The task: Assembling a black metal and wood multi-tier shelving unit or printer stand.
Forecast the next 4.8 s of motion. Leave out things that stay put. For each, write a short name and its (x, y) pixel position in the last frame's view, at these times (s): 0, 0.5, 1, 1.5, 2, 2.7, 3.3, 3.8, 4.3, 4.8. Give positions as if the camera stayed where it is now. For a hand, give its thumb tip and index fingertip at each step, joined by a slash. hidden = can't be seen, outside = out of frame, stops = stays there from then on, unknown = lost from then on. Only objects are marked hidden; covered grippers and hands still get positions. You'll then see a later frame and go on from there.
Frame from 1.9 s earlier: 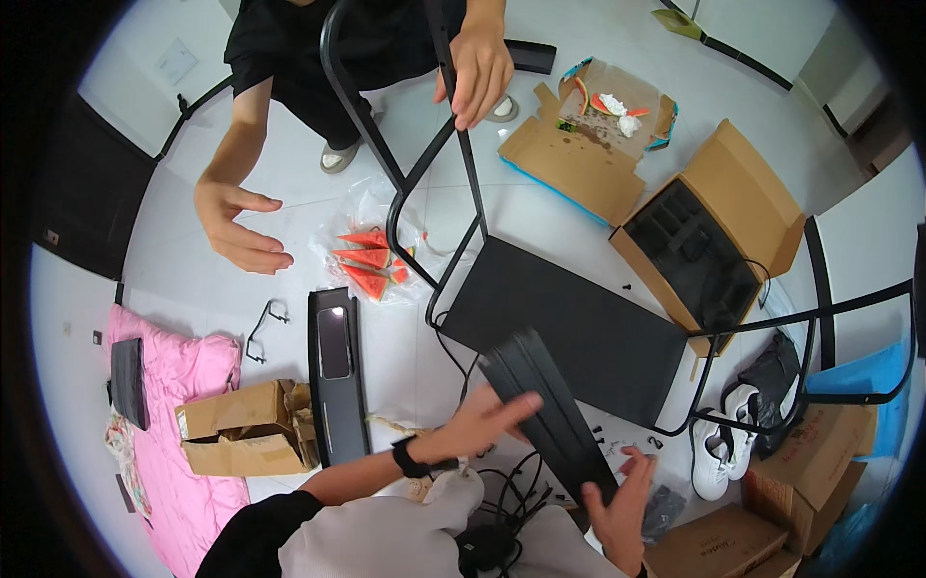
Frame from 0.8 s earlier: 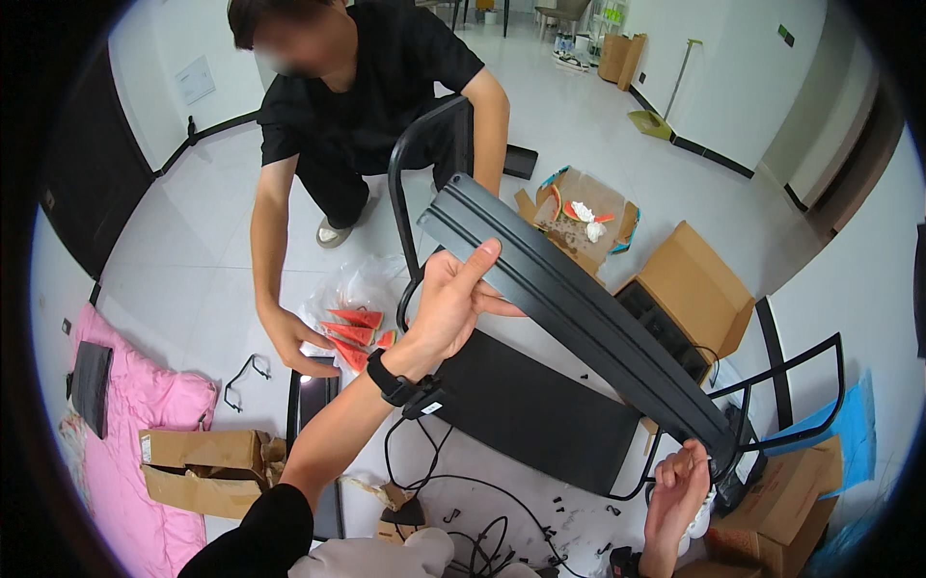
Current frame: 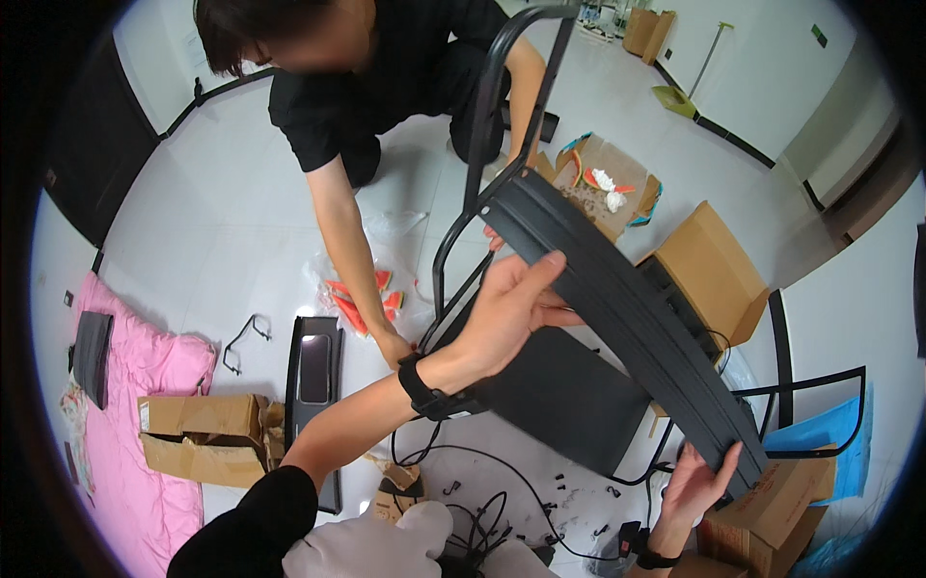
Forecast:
narrow ribbed black metal panel: (637, 321) (639, 464) (601, 487) (605, 500) (629, 524) (564, 571) (478, 524) (467, 444) stops
left hand: (554, 262)/(575, 278) (464, 424)/(476, 430) (425, 453)/(435, 435) (438, 472)/(454, 449) (485, 484)/(507, 451) (440, 560)/(466, 531) (416, 511)/(453, 490) (411, 421)/(444, 403) (424, 415)/(458, 396) (420, 413)/(454, 398)
right hand: (737, 452)/(729, 419) (710, 550)/(729, 561) (650, 560)/(685, 565) (679, 575)/(678, 543) outside/(688, 567) outside (551, 577)/outside (609, 533)/(610, 531) (591, 517)/(595, 517) (589, 517)/(594, 517)

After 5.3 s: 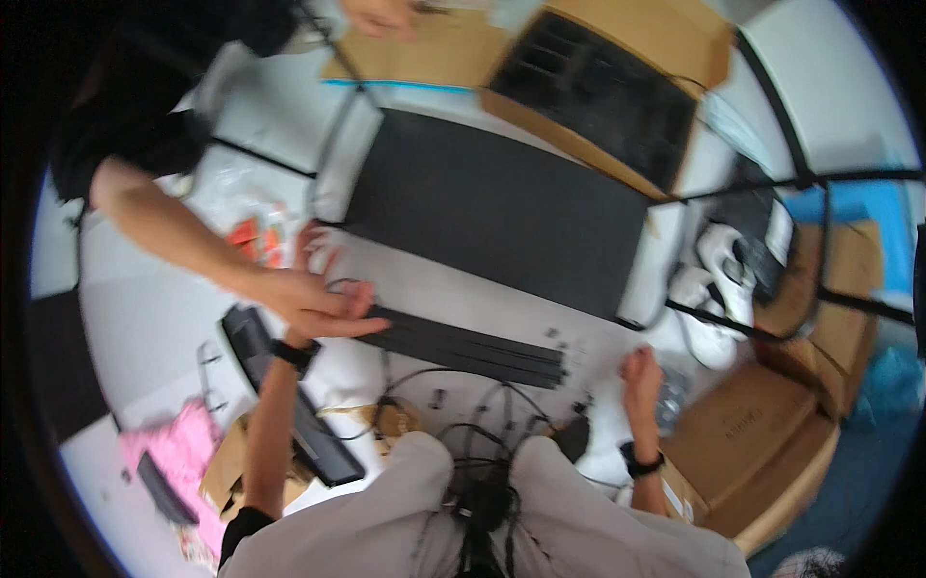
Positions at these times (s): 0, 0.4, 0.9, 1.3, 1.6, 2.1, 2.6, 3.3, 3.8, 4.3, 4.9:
small silver hex key: hidden hidden hidden (390, 297) (389, 298) hidden hidden (327, 205) stops
left hand: (345, 282)/(356, 259) (374, 256)/(374, 224) (341, 235)/(359, 232) (353, 249)/(364, 239) (364, 274)/(364, 258) (356, 278)/(338, 255) (378, 293)/(361, 270) (434, 325)/(419, 297) (438, 319)/(423, 297) (437, 316)/(424, 297) (382, 266)/(365, 247)
right hand: (630, 356)/(630, 356) (619, 323)/(632, 315) (505, 339)/(488, 320) (391, 312)/(396, 313) (376, 314)/(381, 316) (495, 237)/(515, 196) (520, 286)/(541, 211) (545, 284)/(545, 212) stops

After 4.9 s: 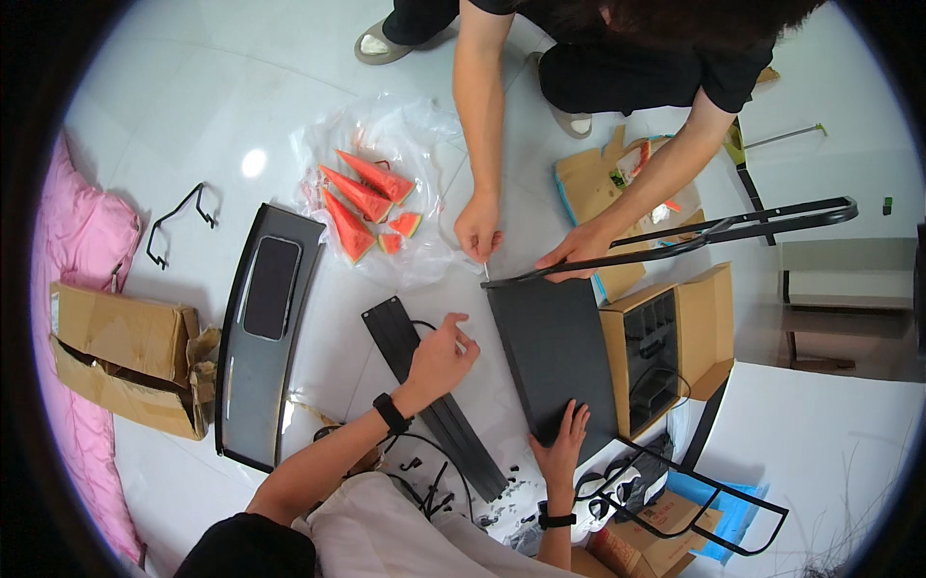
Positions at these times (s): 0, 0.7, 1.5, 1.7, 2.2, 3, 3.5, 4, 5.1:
small black screw: hidden hidden hidden hidden hidden (496, 513) (489, 495) (539, 532) hidden
left hand: (474, 350)/(465, 319) (497, 331)/(491, 309) (487, 323)/(486, 304) (482, 343)/(484, 334) (467, 415)/(481, 400) (422, 434)/(464, 425) (421, 439)/(460, 428) (526, 525)/(553, 509) (386, 431)/(394, 427)
right hand: (532, 437)/(577, 403) (543, 335)/(538, 319) (521, 308)/(516, 290) (538, 370)/(528, 356) (533, 502)/(541, 495) (495, 517)/(510, 513) (490, 498)/(499, 493) (552, 534)/(529, 528) (468, 487)/(492, 467)

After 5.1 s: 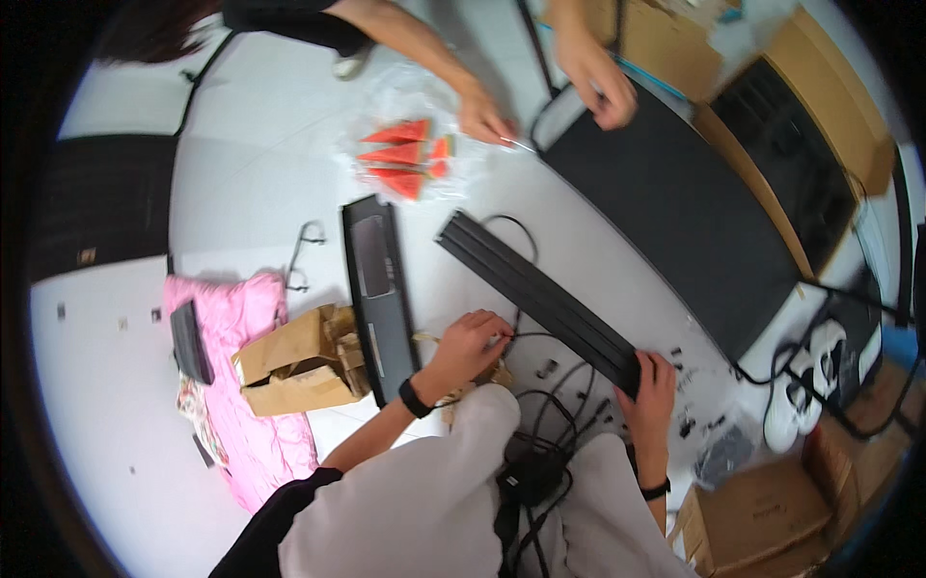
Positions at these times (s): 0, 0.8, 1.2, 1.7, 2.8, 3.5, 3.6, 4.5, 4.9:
narrow ribbed black metal panel: (543, 299) (546, 296) (559, 297) (549, 306) (544, 308) (569, 324) stops
black slotted metal shelf tray: (380, 303) (380, 303) (380, 303) (380, 303) (365, 309) (461, 360) (472, 365) (689, 351) (654, 316)
black smartphone: (372, 256) (369, 257) (383, 235) (324, 244) hidden (333, 254) stops
left hand: (502, 339)/(506, 332) (388, 282)/(355, 274) (392, 269)/(356, 249) (335, 255)/(316, 257) (307, 279)/(307, 271) (336, 372)/(323, 385) (311, 374)/(301, 395) (549, 372)/(582, 345) (431, 274)/(396, 214)
right hand: (625, 389)/(641, 355) (634, 388)/(651, 350) (637, 392)/(656, 356) (622, 387)/(643, 354) (610, 386)/(632, 350) (586, 392)/(600, 355) (566, 397)/(579, 353) (682, 354)/(686, 340) (732, 360)/(735, 324)

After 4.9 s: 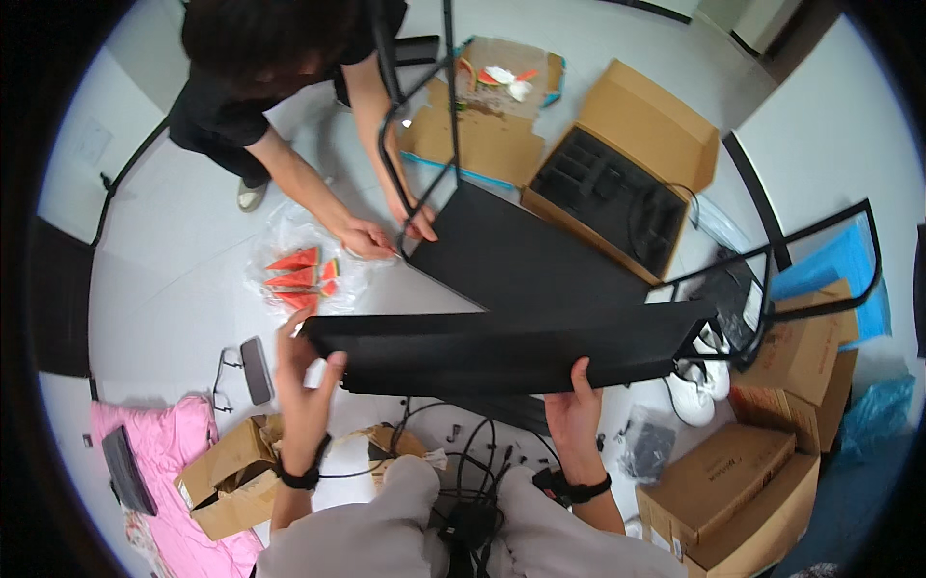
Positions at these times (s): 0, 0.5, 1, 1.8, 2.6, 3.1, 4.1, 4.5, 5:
black slotted metal shelf tray: (506, 351) (521, 298) (554, 268) (540, 248) (557, 246) (559, 247) (543, 250) (548, 250) (540, 258)
left hand: (333, 355)/(304, 314) (368, 286)/(381, 280) (422, 227)/(435, 233) (432, 203)/(442, 214) (421, 204)/(425, 212) (425, 205)/(432, 218) (417, 231)/(396, 206) (435, 223)/(415, 208) (427, 241)/(413, 225)
right hand: (586, 360)/(582, 336) (580, 350)/(568, 336) (587, 318)/(581, 305) (589, 289)/(578, 278) (575, 288)/(561, 287) (576, 284)/(565, 289) (582, 292)/(577, 285) (587, 293)/(582, 289) (585, 306)/(578, 297)

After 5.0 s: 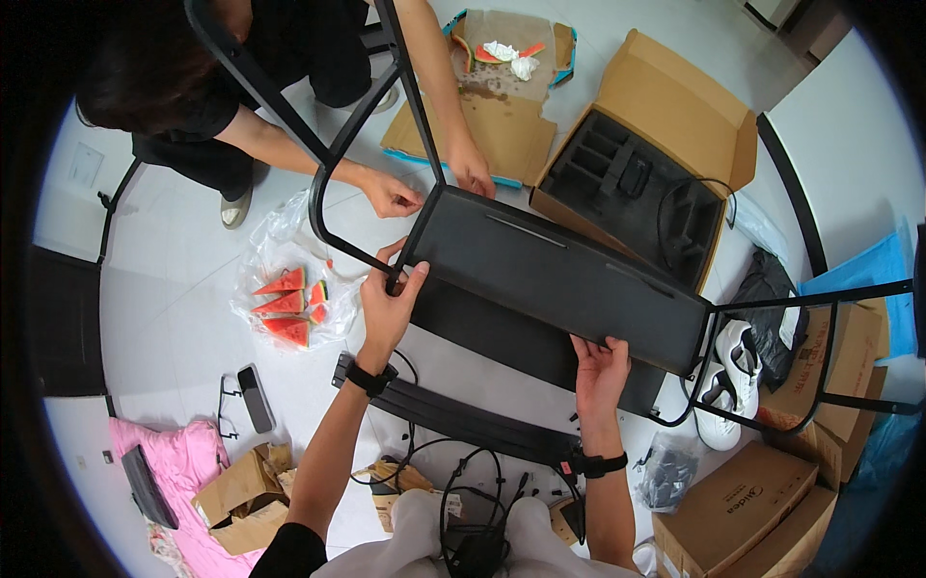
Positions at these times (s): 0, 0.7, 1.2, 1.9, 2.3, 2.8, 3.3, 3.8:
left hand: (424, 265)/(408, 245) (404, 264)/(405, 261) (403, 268)/(401, 269) (400, 255)/(407, 267) (423, 257)/(413, 277) (426, 258)/(413, 276) (424, 259)/(407, 283) (422, 257)/(411, 274)

